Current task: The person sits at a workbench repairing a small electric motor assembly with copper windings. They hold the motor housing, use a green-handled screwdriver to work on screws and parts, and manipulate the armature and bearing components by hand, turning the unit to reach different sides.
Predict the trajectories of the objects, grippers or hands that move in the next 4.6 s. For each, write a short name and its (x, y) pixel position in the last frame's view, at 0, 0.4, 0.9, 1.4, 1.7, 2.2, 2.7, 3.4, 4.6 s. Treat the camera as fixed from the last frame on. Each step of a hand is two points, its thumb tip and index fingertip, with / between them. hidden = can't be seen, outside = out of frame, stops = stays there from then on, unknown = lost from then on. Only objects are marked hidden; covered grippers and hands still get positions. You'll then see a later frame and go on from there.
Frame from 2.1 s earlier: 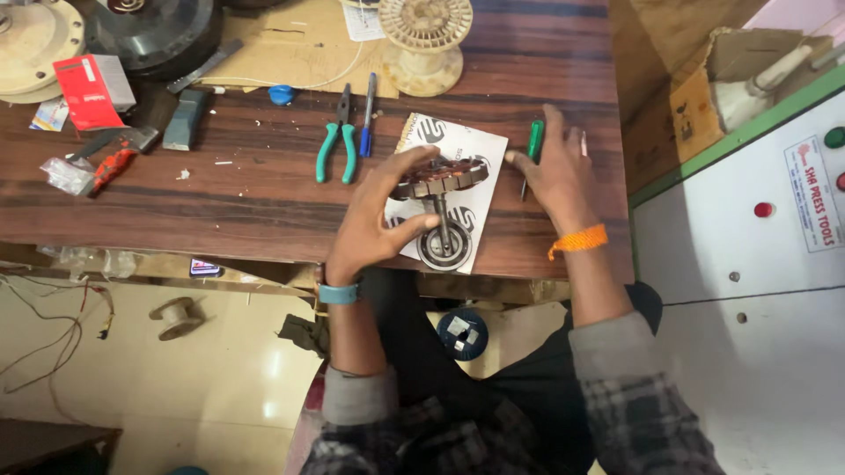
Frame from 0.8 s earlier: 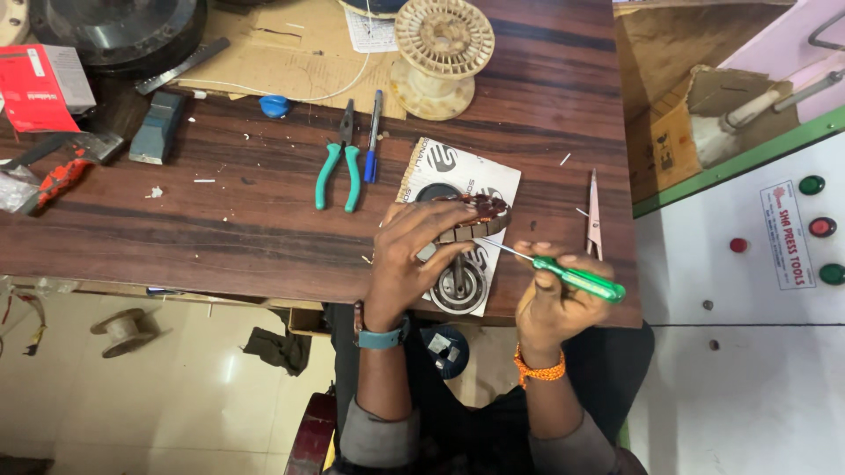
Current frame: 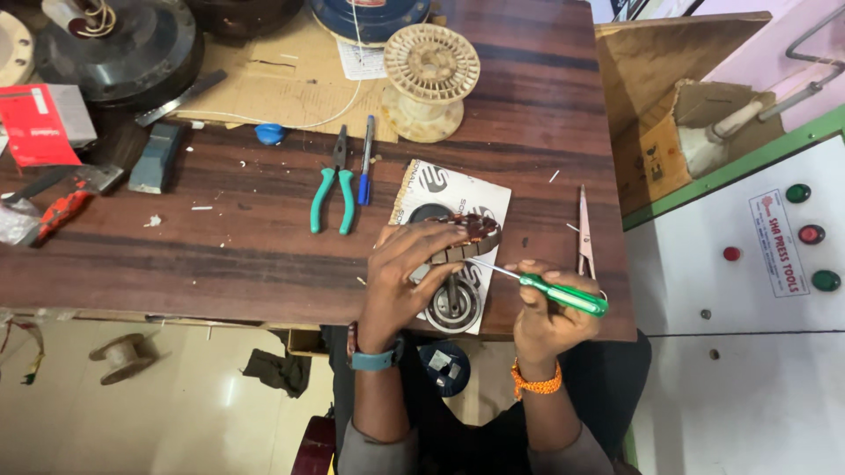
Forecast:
copper-wound motor stator with shaft: (459, 241) (480, 267) (475, 270) (475, 272) (474, 272) (474, 277) (467, 272) stops
green-handled screwdriver: (545, 288) (550, 318) (529, 350) (534, 334) (547, 313) (580, 300) (560, 278) (537, 272) (537, 281)
left hand: (464, 268)/(460, 229) (484, 301)/(482, 263) (479, 295)/(479, 259) (483, 296)/(480, 263) (485, 298)/(481, 262) (488, 303)/(476, 247) (482, 299)/(477, 256) (483, 298)/(476, 264) (482, 295)/(476, 262)
right hand: (526, 287)/(551, 275) (531, 331)/(535, 300) (499, 344)/(508, 314) (507, 332)/(507, 306) (524, 319)/(522, 295) (565, 306)/(557, 285) (543, 280)/(537, 266) (509, 275)/(503, 266) (499, 278)/(500, 268)

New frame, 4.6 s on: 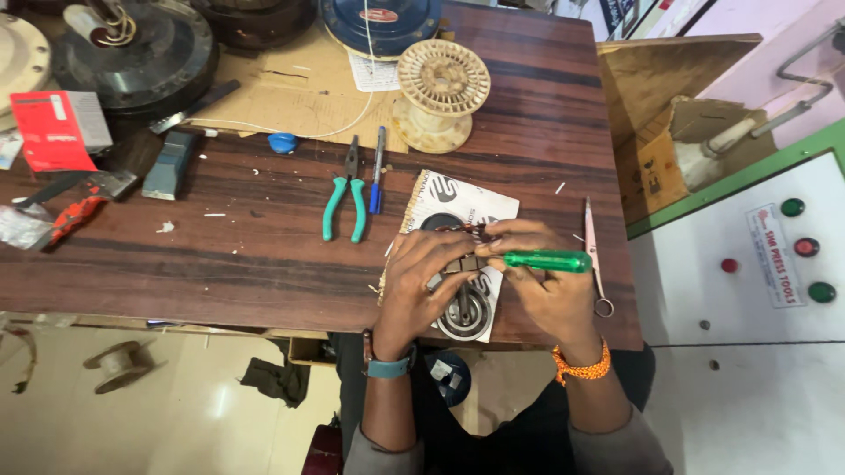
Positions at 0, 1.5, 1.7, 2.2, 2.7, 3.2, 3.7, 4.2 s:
green-handled screwdriver: (531, 259) (532, 294) (515, 315) (539, 294) (566, 275) (545, 256) (529, 261) (557, 257)
right hand: (494, 256)/(495, 245) (494, 280)/(505, 270) (482, 284)/(492, 276) (503, 282)/(512, 273) (523, 272)/(532, 261) (505, 257)/(510, 246) (491, 259)/(489, 247) (556, 282)/(550, 265)

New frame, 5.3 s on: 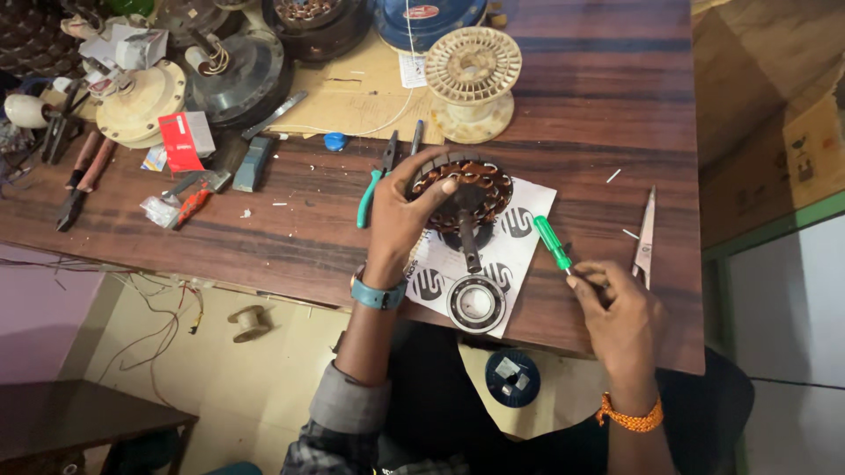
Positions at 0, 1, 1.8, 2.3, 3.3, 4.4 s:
copper-wound motor stator with shaft: (462, 193) (473, 236) (472, 237) (459, 238) (455, 250) (450, 250)
left hand: (454, 186)/(445, 151) (476, 267)/(463, 219) (480, 262)/(471, 227) (469, 278)/(448, 216) (465, 268)/(451, 237) (460, 270)/(432, 219)
right hand: (574, 278)/(584, 265) (571, 279)/(578, 264) (574, 278)/(580, 264) (576, 278)/(581, 267) (517, 295)/(508, 292) (466, 220)/(471, 211)

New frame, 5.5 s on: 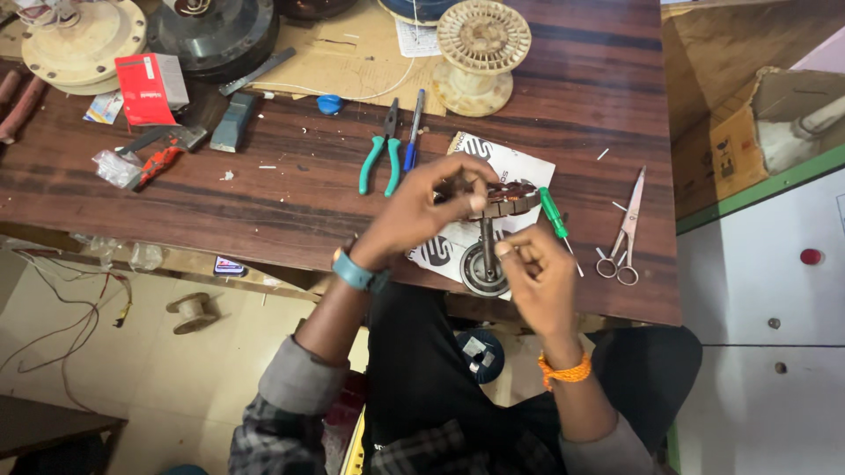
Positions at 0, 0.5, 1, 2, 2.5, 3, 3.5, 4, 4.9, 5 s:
left hand: (488, 211)/(495, 177) (505, 221)/(498, 189) (501, 221)/(495, 187) (480, 194)/(492, 168) (509, 219)/(501, 187) (508, 219)/(496, 184) (486, 196)/(471, 122) (495, 218)/(493, 181) (497, 211)/(461, 135) (487, 189)/(454, 113)
right hand: (501, 245)/(502, 252) (557, 231)/(556, 226) (517, 161)/(522, 157) (502, 244)/(501, 247) (557, 230)/(555, 225) (522, 169)/(523, 168) (498, 196)/(511, 189) (500, 253)/(502, 257) (503, 170)/(505, 162) (497, 166)/(502, 157)

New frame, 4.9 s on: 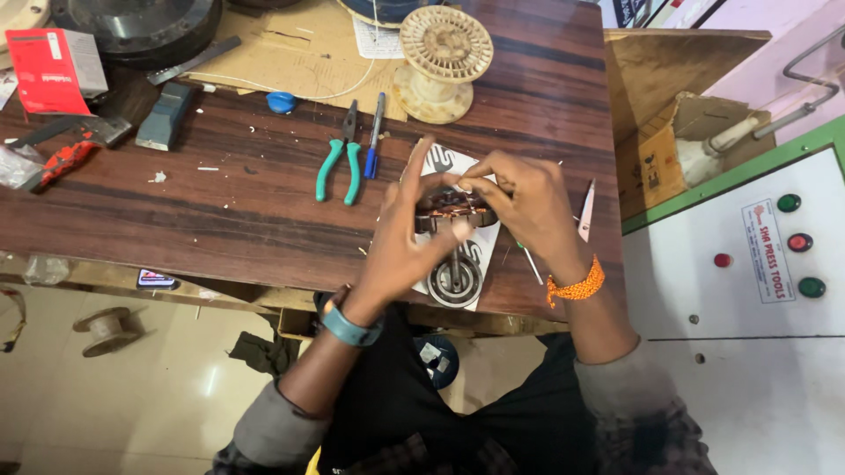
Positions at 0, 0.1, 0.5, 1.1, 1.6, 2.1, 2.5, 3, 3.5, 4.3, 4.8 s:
left hand: (467, 226)/(432, 148) (457, 203)/(422, 125) (450, 212)/(456, 169) (476, 233)/(472, 193) (473, 240)/(446, 165) (451, 211)/(445, 144) (470, 241)/(462, 194) (473, 236)/(470, 208) (463, 203)/(438, 128) (474, 244)/(464, 199) (479, 237)/(467, 208)
right hand: (470, 184)/(472, 176) (465, 180)/(470, 171) (461, 244)/(469, 244) (523, 241)/(521, 238) (485, 182)/(487, 173) (457, 234)/(470, 228) (488, 260)/(489, 262) (507, 210)/(511, 206) (468, 184)/(477, 177) (482, 262)/(480, 262) (519, 206)/(516, 200)

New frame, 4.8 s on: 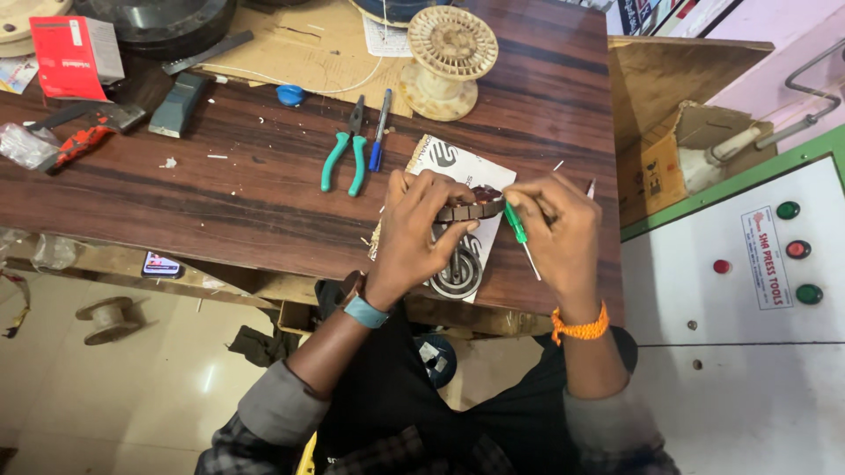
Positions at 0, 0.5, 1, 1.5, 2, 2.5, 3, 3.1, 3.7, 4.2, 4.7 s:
left hand: (477, 226)/(465, 197) (467, 207)/(445, 150) (448, 201)/(436, 131) (476, 234)/(473, 185) (475, 226)/(473, 199) (463, 190)/(444, 123) (455, 200)/(462, 168) (453, 200)/(459, 177) (438, 185)/(448, 168) (461, 198)/(444, 124) (466, 198)/(466, 168)
right hand: (516, 196)/(513, 190) (469, 179)/(469, 170) (453, 229)/(463, 225) (505, 236)/(505, 234) (504, 198)/(504, 187) (472, 180)/(477, 170) (452, 233)/(456, 227) (452, 237)/(458, 236) (452, 231)/(454, 235) (453, 232)/(451, 236) (473, 242)/(469, 245)

